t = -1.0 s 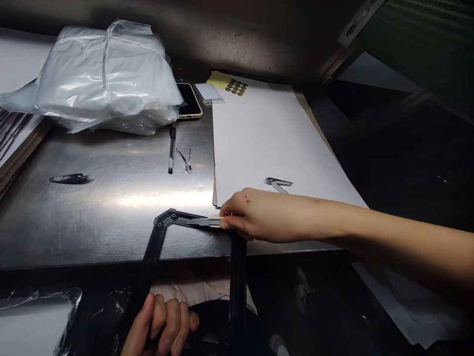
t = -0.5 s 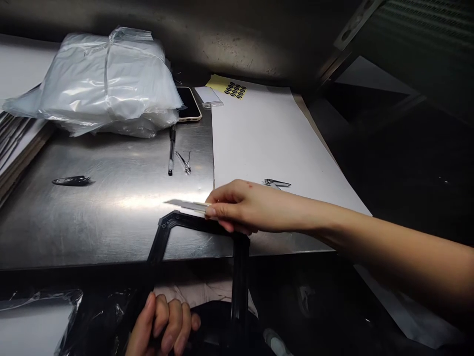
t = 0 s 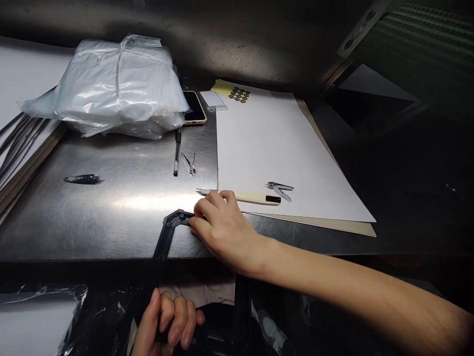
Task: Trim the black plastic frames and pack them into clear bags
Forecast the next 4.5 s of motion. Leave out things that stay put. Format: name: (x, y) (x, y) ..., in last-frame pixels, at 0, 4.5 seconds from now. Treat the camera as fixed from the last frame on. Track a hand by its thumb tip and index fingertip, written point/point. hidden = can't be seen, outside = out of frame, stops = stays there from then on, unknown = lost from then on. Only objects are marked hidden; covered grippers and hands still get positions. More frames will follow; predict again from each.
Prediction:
black plastic frame: (201, 282) outside
right hand: (197, 221)/(197, 227) (229, 317)/(232, 349)

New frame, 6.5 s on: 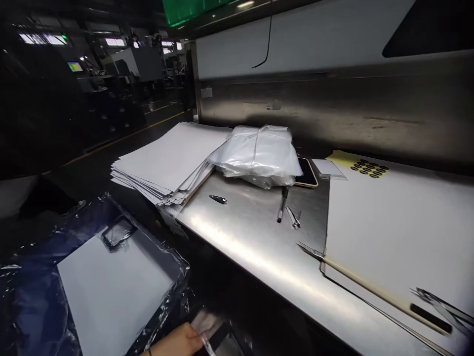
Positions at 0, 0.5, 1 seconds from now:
black plastic frame: (222, 342) (227, 337) (232, 331)
clear plastic bag: (216, 334) (223, 331) (230, 328)

